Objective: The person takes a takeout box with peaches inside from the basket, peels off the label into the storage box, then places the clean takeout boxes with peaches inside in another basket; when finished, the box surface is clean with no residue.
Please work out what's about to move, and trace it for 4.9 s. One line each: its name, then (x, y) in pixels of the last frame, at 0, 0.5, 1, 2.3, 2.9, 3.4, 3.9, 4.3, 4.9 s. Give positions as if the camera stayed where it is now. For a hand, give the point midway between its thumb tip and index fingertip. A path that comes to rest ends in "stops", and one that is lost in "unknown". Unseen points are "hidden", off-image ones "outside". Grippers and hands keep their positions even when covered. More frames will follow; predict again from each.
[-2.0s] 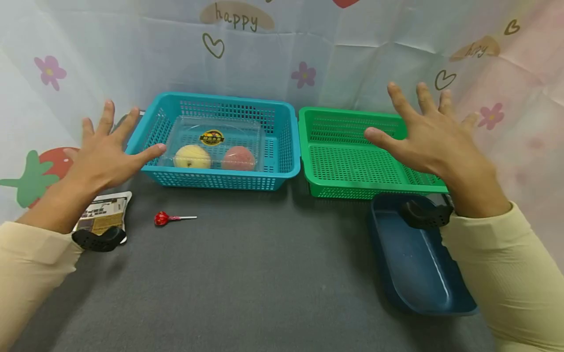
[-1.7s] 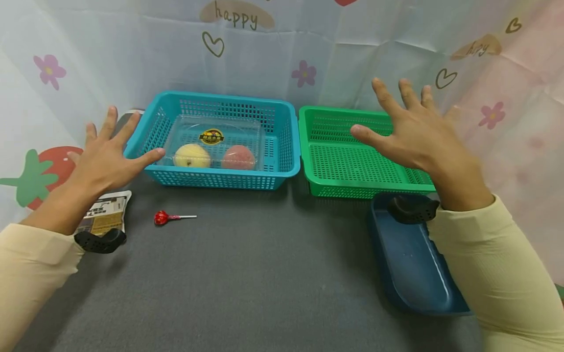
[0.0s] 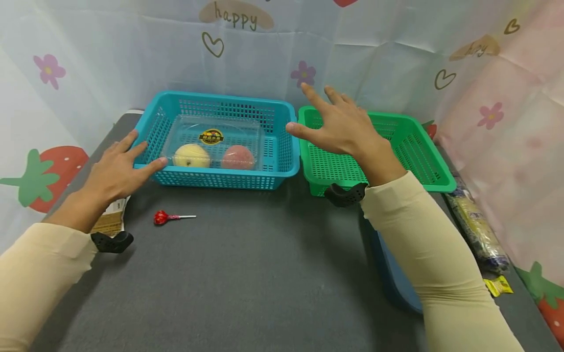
clear plastic takeout box with two peaches: (215, 146) (215, 146) (215, 146) (215, 146) (216, 145) (218, 143) (226, 140) (230, 132) (243, 119)
round black and gold label sticker: (211, 136) (211, 136) (211, 136) (211, 136) (211, 136) (213, 133) (221, 129) (228, 116) (242, 100)

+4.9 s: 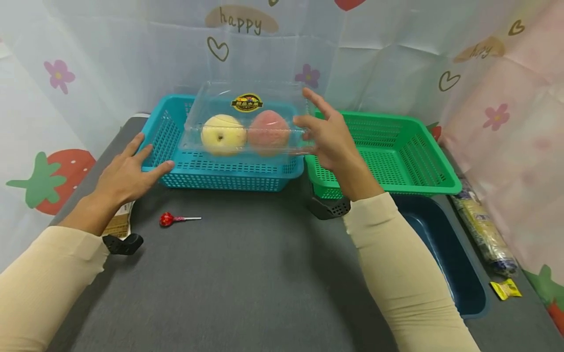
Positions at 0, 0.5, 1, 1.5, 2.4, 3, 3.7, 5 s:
clear plastic takeout box with two peaches: (248, 121) (260, 134) (271, 159) (279, 181) (297, 212) (302, 228) (306, 234) (305, 240)
round black and gold label sticker: (247, 103) (260, 114) (272, 137) (279, 161) (299, 193) (304, 210) (306, 218) (305, 225)
right hand: (293, 109) (314, 120) (329, 143) (339, 165) (354, 198) (354, 215) (353, 222) (347, 225)

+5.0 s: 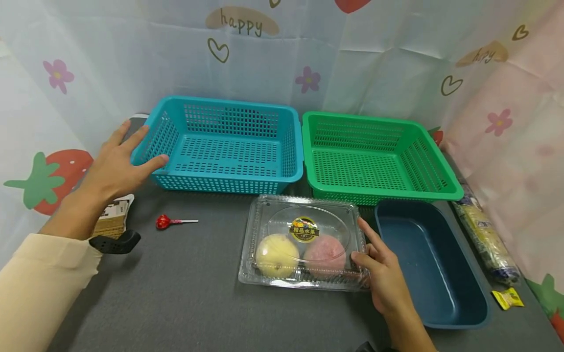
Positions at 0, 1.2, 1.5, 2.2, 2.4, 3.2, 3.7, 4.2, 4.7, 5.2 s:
left hand: (162, 144) (204, 170) (220, 181) (253, 207) (258, 211) (268, 219) (270, 222) (271, 222) (271, 226) (267, 231)
right hand: (347, 230) (348, 230) (348, 230) (349, 230) (348, 230) (348, 230) (347, 230) (347, 230) (336, 218) (306, 210)

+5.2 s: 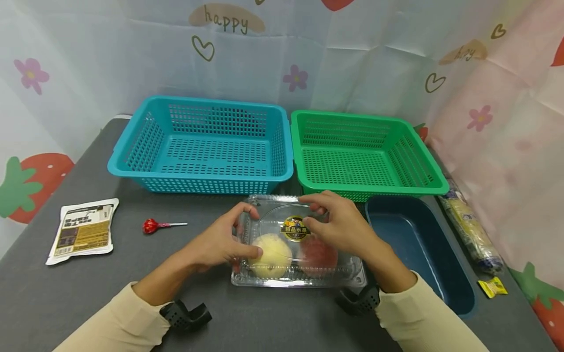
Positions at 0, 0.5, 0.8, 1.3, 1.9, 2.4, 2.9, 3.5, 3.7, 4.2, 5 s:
round black and gold label sticker: (295, 229) (295, 229) (294, 229) (295, 228) (296, 226) (297, 223) (303, 220) (331, 218) (343, 218) (372, 222) (394, 230)
right hand: (296, 209) (289, 213) (290, 217) (291, 215) (291, 212) (293, 208) (300, 205) (325, 202) (335, 203) (361, 205) (379, 215)

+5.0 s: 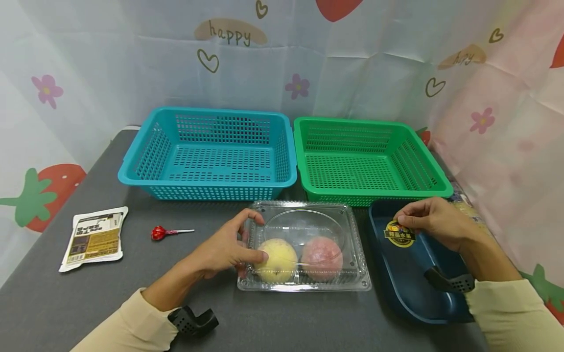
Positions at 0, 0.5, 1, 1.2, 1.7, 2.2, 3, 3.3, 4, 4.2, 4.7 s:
round black and gold label sticker: (399, 234) (400, 241) (397, 248) stops
right hand: (384, 218) (386, 225) (383, 230) (382, 231) (382, 233) (390, 218) (417, 194) (423, 189) (419, 188) stops

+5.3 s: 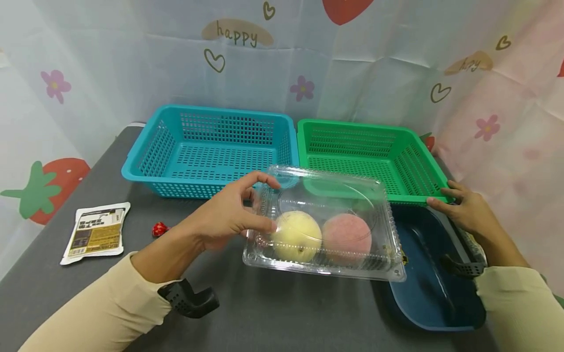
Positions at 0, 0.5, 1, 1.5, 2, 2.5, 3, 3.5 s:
clear plastic takeout box with two peaches: (324, 225) (349, 192) (370, 163) (383, 152) (385, 151) (370, 162) (361, 167) (362, 169)
left hand: (275, 204) (295, 176) (317, 148) (337, 138) (342, 138) (334, 147) (329, 152) (332, 157)

